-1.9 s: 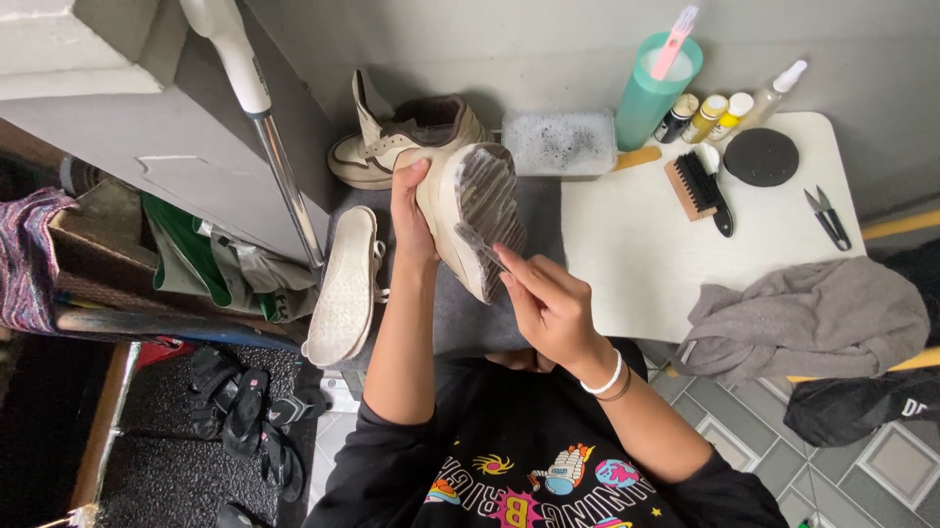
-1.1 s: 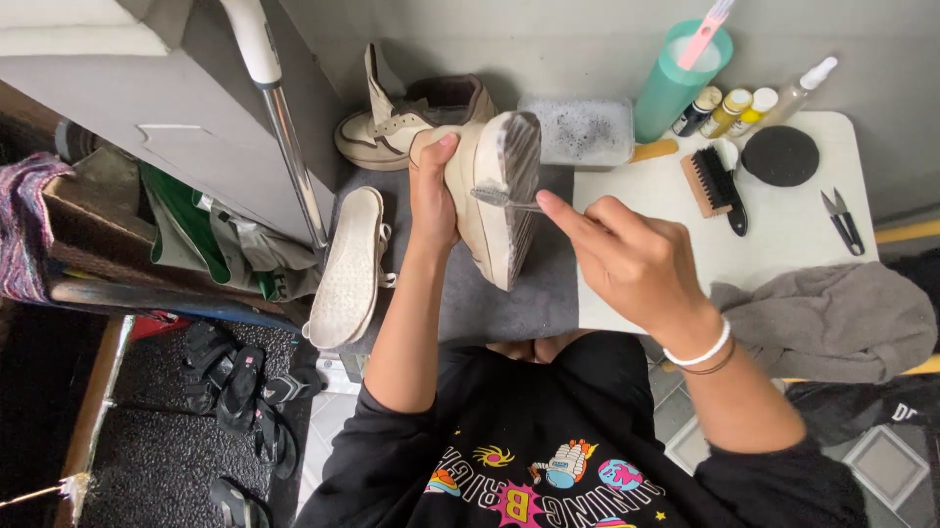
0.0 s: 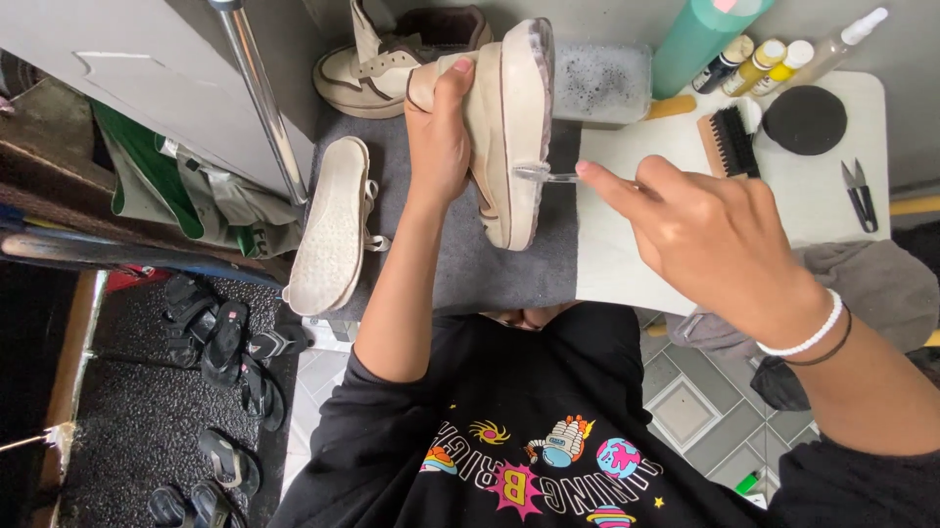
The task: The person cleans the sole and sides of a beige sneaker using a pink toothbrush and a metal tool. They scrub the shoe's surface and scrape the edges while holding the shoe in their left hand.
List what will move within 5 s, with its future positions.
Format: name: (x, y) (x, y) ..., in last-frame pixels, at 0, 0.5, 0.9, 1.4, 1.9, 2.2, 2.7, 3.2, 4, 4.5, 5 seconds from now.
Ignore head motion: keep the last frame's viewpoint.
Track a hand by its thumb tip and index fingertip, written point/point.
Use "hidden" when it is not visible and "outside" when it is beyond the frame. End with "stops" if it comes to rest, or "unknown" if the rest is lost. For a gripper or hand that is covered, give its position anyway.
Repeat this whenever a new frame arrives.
clear-handled toothbrush: (561, 176) (572, 216) (573, 216) (566, 213) (564, 219) (558, 236) (560, 232) (550, 237) (553, 241) (556, 228) (561, 231)
left hand: (462, 60)/(460, 103) (463, 46)/(447, 96) (471, 37)/(450, 89) (455, 33)/(446, 76) (442, 31)/(431, 72) (435, 33)/(422, 72) (430, 17)/(420, 74) (433, 24)/(423, 74) (438, 23)/(426, 72) (439, 37)/(428, 75) (446, 35)/(443, 66)
right hand: (666, 199)/(584, 178) (651, 212)/(591, 192) (636, 210)/(589, 196) (633, 218)/(582, 207) (627, 224)/(579, 214) (617, 238)/(572, 226) (632, 244)/(573, 229) (616, 247)/(563, 234) (616, 243)/(564, 230) (617, 234)/(567, 221) (624, 229)/(574, 218)

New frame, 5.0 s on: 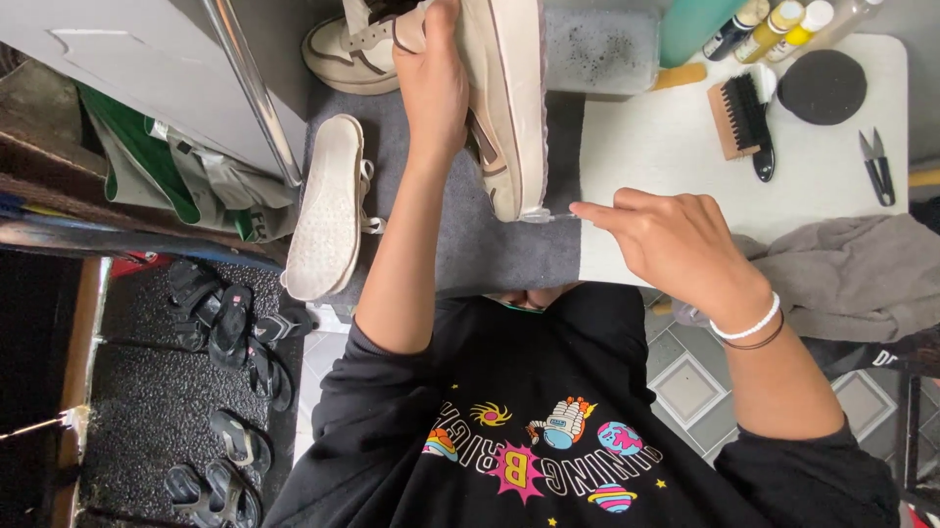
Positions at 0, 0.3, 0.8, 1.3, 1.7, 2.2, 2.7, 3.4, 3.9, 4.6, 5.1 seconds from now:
beige sneaker with brown trim: (496, 95) (494, 101) (503, 95) (502, 91) (493, 91) (493, 91) (501, 91) (503, 86) (500, 92) (516, 97) (531, 99)
clear-handled toothbrush: (564, 216) (565, 197) (568, 205) (569, 197) (652, 65) (645, 78) (570, 108) (580, 186) (567, 207) (602, 115) (615, 83)
left hand: (439, 10)/(437, 44) (444, 9)/(441, 44) (455, 4)/(451, 47) (455, 4)/(445, 53) (439, 13)/(429, 67) (442, 14)/(428, 67) (458, 9)/(452, 55) (459, 4)/(452, 51) (462, 6)/(459, 51) (485, 9)/(468, 61) (501, 15)/(478, 67)
right hand: (630, 211)/(577, 201) (641, 206)/(581, 193) (645, 203)/(583, 192) (630, 191)/(584, 178) (678, 86)/(661, 66) (672, 89)/(651, 78) (622, 121)/(594, 108) (626, 179)/(593, 173) (611, 200)/(583, 189) (661, 113)/(622, 106) (682, 102)/(641, 92)

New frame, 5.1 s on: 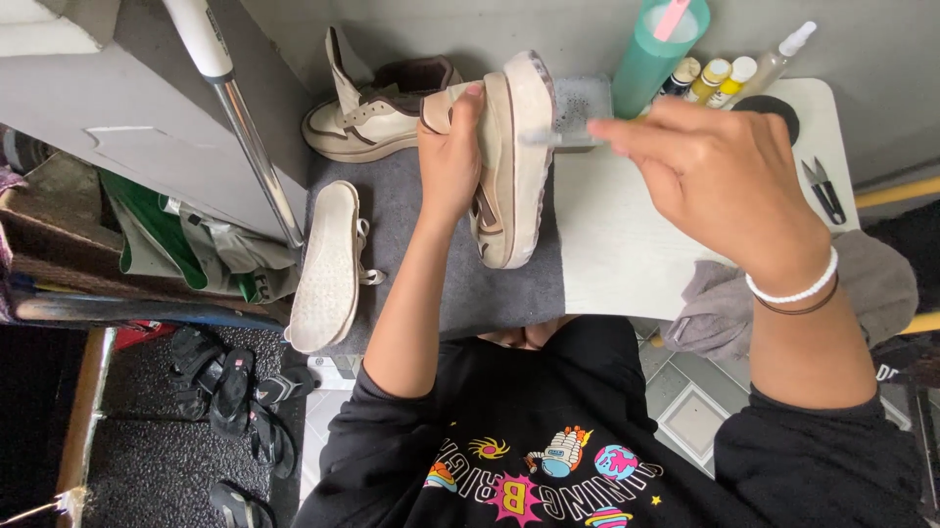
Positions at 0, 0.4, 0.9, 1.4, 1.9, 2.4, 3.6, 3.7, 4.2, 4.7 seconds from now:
beige sneaker with brown trim: (504, 154) (499, 157) (506, 159) (513, 163) (514, 167) (492, 170) (502, 182) (501, 186) (505, 179) (514, 167)
clear-handled toothbrush: (573, 136) (569, 143) (592, 138) (599, 81) (605, 126) (577, 170) (579, 200) (575, 241) (572, 225) (577, 213)
left hand: (472, 89)/(455, 131) (468, 91)/(452, 134) (474, 95)/(458, 143) (484, 105)/(468, 148) (483, 105)/(465, 151) (459, 108)/(452, 151) (468, 125)/(475, 156) (468, 128)/(465, 168) (474, 121)/(472, 160) (486, 105)/(471, 145)
right hand: (631, 148)/(596, 142) (627, 151)/(591, 148) (651, 117)/(611, 114) (667, 78)/(631, 75) (666, 114)/(622, 131) (630, 155)/(594, 145) (626, 204)/(597, 197) (623, 235)/(588, 228) (625, 227)/(588, 223) (640, 217)/(595, 211)

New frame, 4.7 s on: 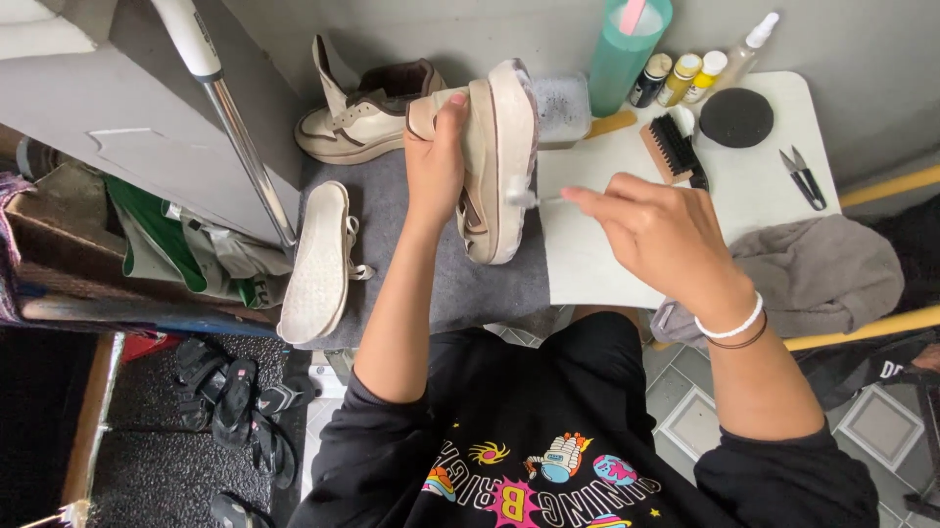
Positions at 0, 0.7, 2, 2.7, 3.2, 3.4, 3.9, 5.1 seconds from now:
beige sneaker with brown trim: (488, 157) (467, 154) (451, 154) (454, 153) (472, 158) (471, 156) (470, 155) (481, 166)
clear-handled toothbrush: (552, 201) (529, 255) (519, 258) (524, 223) (536, 114) (539, 141) (557, 122) (559, 82)
left hand: (457, 98)/(445, 137) (431, 93)/(430, 125) (410, 77)/(406, 109) (416, 86)/(424, 116) (442, 88)/(438, 124) (440, 88)/(435, 121) (439, 87)/(435, 116) (448, 101)/(450, 130)
right hand: (613, 203)/(568, 198) (572, 253)/(544, 245) (568, 253)/(530, 252) (562, 215)/(535, 213) (593, 124)/(558, 118) (588, 144)/(556, 137) (602, 147)/(575, 126) (610, 82)/(584, 76)

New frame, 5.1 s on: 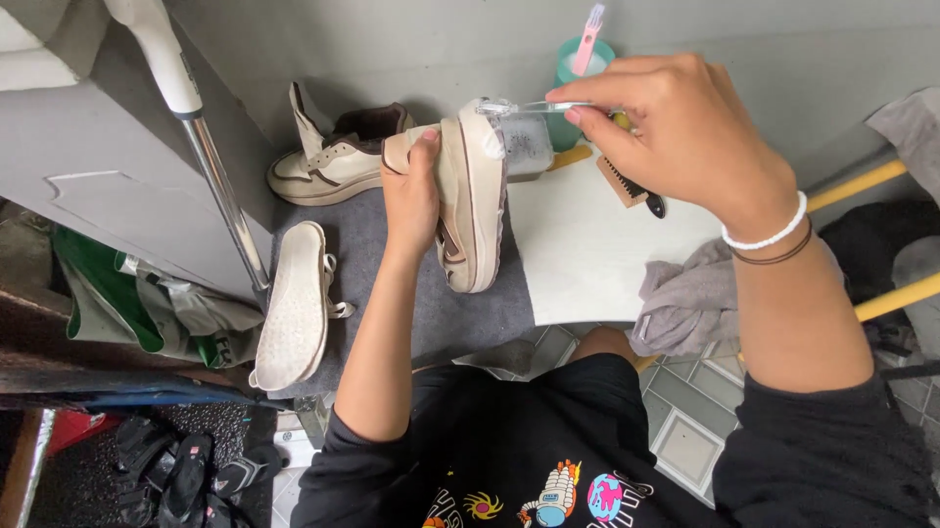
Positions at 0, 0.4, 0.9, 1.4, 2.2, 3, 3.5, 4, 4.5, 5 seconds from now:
beige sneaker with brown trim: (463, 192) (446, 187) (452, 190) (451, 188) (459, 185) (459, 183) (455, 184) (442, 178) stops
clear-handled toothbrush: (535, 107) (521, 142) (522, 166) (520, 195) (523, 229) (519, 253) (518, 256) (503, 296) (502, 286) (509, 239)
left hand: (429, 133)/(432, 160) (412, 134)/(416, 155) (419, 132)/(421, 160) (418, 127)/(415, 159) (426, 125)/(422, 158) (422, 125)/(419, 157) (419, 122)/(416, 154) (399, 113)/(391, 145) (397, 112)/(402, 131) (401, 113)/(392, 145)
right hand: (580, 105)/(557, 101) (564, 146)/(543, 140) (566, 172)/(548, 170) (559, 203)/(536, 200) (555, 234)/(536, 227) (553, 248)/(533, 240) (546, 263)/(530, 255) (537, 291)/(518, 289) (536, 285)/(513, 285) (545, 236)/(525, 236)

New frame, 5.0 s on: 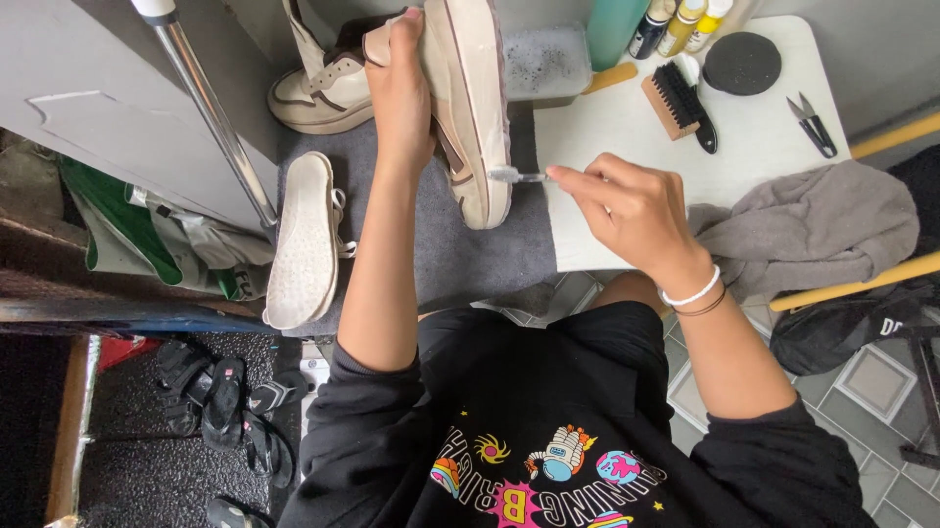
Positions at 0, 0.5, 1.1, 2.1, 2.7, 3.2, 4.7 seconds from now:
beige sneaker with brown trim: (461, 103) (468, 105) (493, 119) (501, 128) (510, 130) (502, 123) (430, 249)
clear-handled toothbrush: (533, 176) (538, 200) (560, 160) (560, 204) (566, 197) (571, 160) (549, 209)
left hand: (409, 16)/(398, 59) (430, 26)/(426, 65) (459, 47)/(455, 87) (462, 47)/(482, 66) (473, 50)/(484, 72) (480, 43)/(483, 63) (420, 288)/(379, 286)
right hand: (574, 173)/(551, 172) (576, 194)/(553, 186) (603, 171)/(577, 166) (608, 208)/(584, 199) (619, 180)/(590, 173) (633, 153)/(598, 146) (555, 241)/(551, 216)

